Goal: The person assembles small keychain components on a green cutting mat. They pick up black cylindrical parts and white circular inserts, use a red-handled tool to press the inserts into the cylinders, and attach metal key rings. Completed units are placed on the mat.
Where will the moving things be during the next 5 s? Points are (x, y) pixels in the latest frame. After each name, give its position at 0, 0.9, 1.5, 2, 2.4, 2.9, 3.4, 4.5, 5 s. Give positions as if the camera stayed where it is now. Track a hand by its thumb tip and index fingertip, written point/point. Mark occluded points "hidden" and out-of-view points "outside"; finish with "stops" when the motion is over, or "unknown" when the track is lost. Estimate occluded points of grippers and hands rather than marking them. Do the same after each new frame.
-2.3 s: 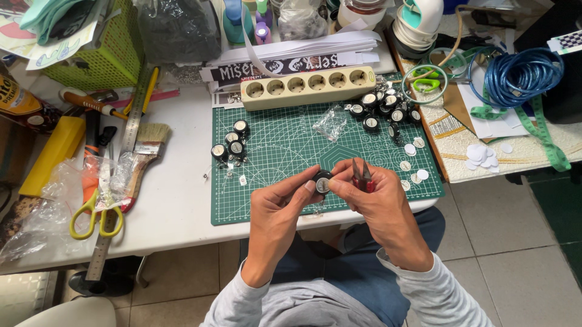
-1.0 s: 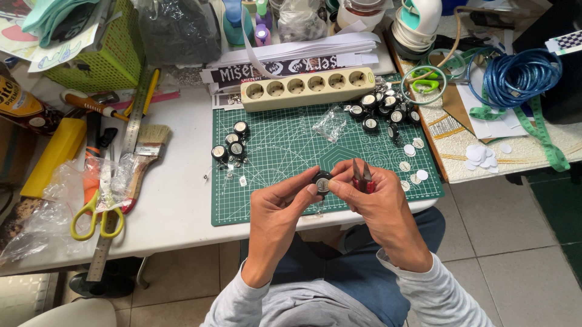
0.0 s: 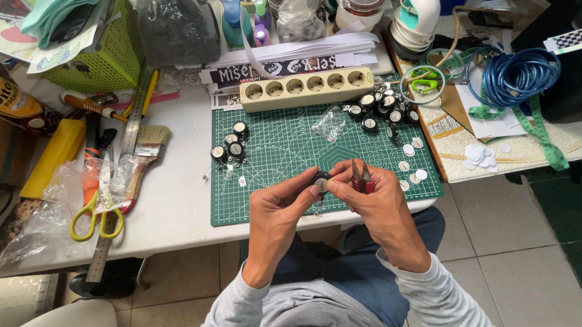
black badge reel with round label: (321, 183) (320, 182) (316, 180) (314, 179) (307, 178) (309, 179) (308, 168) (295, 163) (264, 143)
red-handled thread snips: (363, 180) (360, 182) (362, 179) (355, 175) (343, 174) (344, 174) (344, 158) (324, 157) (288, 130)
left hand: (315, 188)/(314, 168) (314, 189)/(312, 167) (310, 186)/(308, 165) (307, 183)/(308, 164) (301, 178)/(301, 163) (306, 184)/(302, 166) (304, 182)/(302, 153) (291, 169)/(291, 155) (244, 187)/(240, 173)
right hand: (333, 185)/(335, 189) (329, 184)/(329, 183) (328, 181)/(328, 174) (321, 177)/(317, 170) (316, 177)/(311, 168) (314, 185)/(311, 172) (317, 165)/(313, 158) (302, 165)/(300, 162) (269, 140)/(269, 138)

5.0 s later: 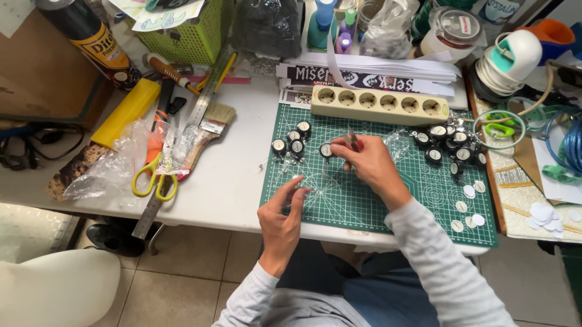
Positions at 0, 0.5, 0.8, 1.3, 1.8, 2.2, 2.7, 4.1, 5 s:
black badge reel with round label: (456, 169) (456, 169) (456, 169) (456, 169) (456, 169) (466, 170) (427, 218) (397, 211) (400, 215)
red-handled thread snips: (355, 143) (369, 141) (467, 193) (561, 207) (506, 171) (499, 181) (488, 235) hidden (440, 240)
left hand: (304, 189)/(302, 174) (305, 190)/(304, 178) (305, 194)/(311, 194) (329, 208)/(325, 207) (332, 208)/(330, 207) (347, 209)/(345, 202) (434, 217)/(449, 199) (394, 213)/(403, 196) (401, 223)/(404, 202)
right hand: (334, 149)/(332, 146) (350, 145)/(349, 144) (472, 184)/(443, 177) (547, 208)/(565, 193) (487, 168)/(501, 153) (476, 179)/(484, 163) (443, 231)/(439, 206) (460, 242)/(447, 215) (423, 244)/(432, 213)

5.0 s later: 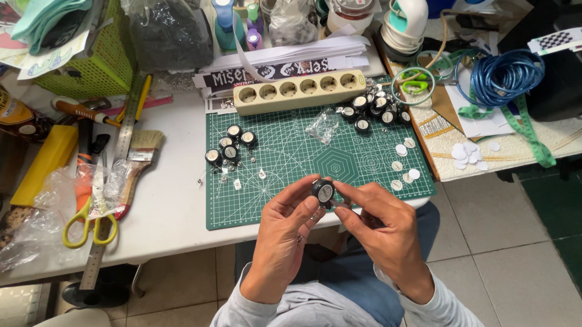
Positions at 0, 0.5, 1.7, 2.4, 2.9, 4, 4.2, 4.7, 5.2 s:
black badge reel with round label: (324, 192) (324, 194) (319, 201) (319, 204) stops
left hand: (313, 199)/(317, 179) (316, 204)/(319, 180) (309, 190)/(318, 181) (311, 194)/(319, 183) (313, 195)/(321, 184) (318, 200)/(324, 188) (318, 199)/(324, 189) (321, 202)/(324, 191) (322, 203)/(317, 188)
right hand: (338, 213)/(337, 183) (340, 215)/(338, 184) (339, 219)/(332, 190) (339, 218)/(334, 194) (341, 218)/(336, 195) (344, 218)/(339, 199) (344, 217)/(340, 198) (346, 219)/(340, 201) (341, 215)/(337, 194)

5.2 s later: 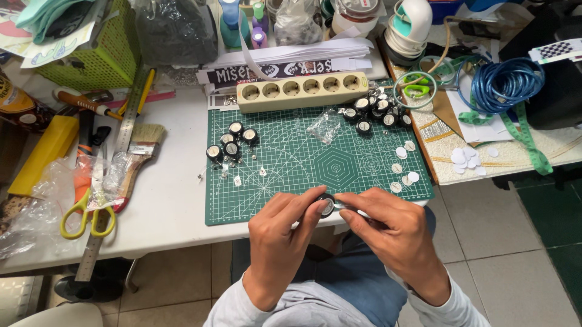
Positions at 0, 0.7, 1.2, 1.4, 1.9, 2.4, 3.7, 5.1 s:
left hand: (325, 202)/(320, 187) (320, 201)/(313, 185) (317, 200)/(311, 185) (316, 199)/(308, 184) (314, 197)/(306, 183) (316, 197)/(306, 184) (332, 213)/(330, 181) (325, 215)/(323, 190)
right hand: (343, 215)/(339, 193) (337, 212)/(339, 190) (334, 210)/(340, 189) (333, 212)/(340, 187) (327, 211)/(338, 185) (328, 208)/(339, 183) (338, 204)/(344, 182) (335, 207)/(336, 188)

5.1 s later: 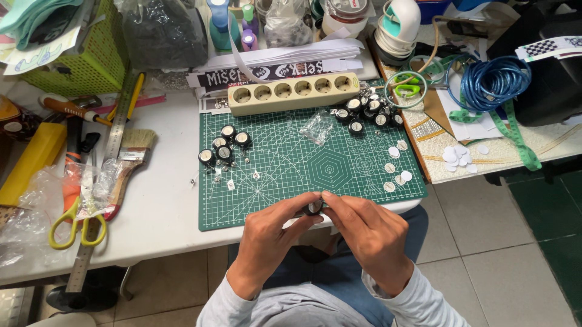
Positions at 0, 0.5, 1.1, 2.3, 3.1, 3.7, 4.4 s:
black badge reel with round label: (314, 206) (312, 209) (300, 201) (316, 205) stops
left hand: (317, 218)/(315, 193) (315, 218)/(312, 195) (307, 215)/(300, 191) (318, 218)/(318, 191) (322, 222)/(313, 193) stops
right hand: (327, 210)/(328, 191) (332, 210)/(321, 191) (430, 139)/(441, 125) (326, 211)/(325, 197) (322, 209)/(328, 202) (322, 213)/(329, 207) (323, 214)/(328, 207)

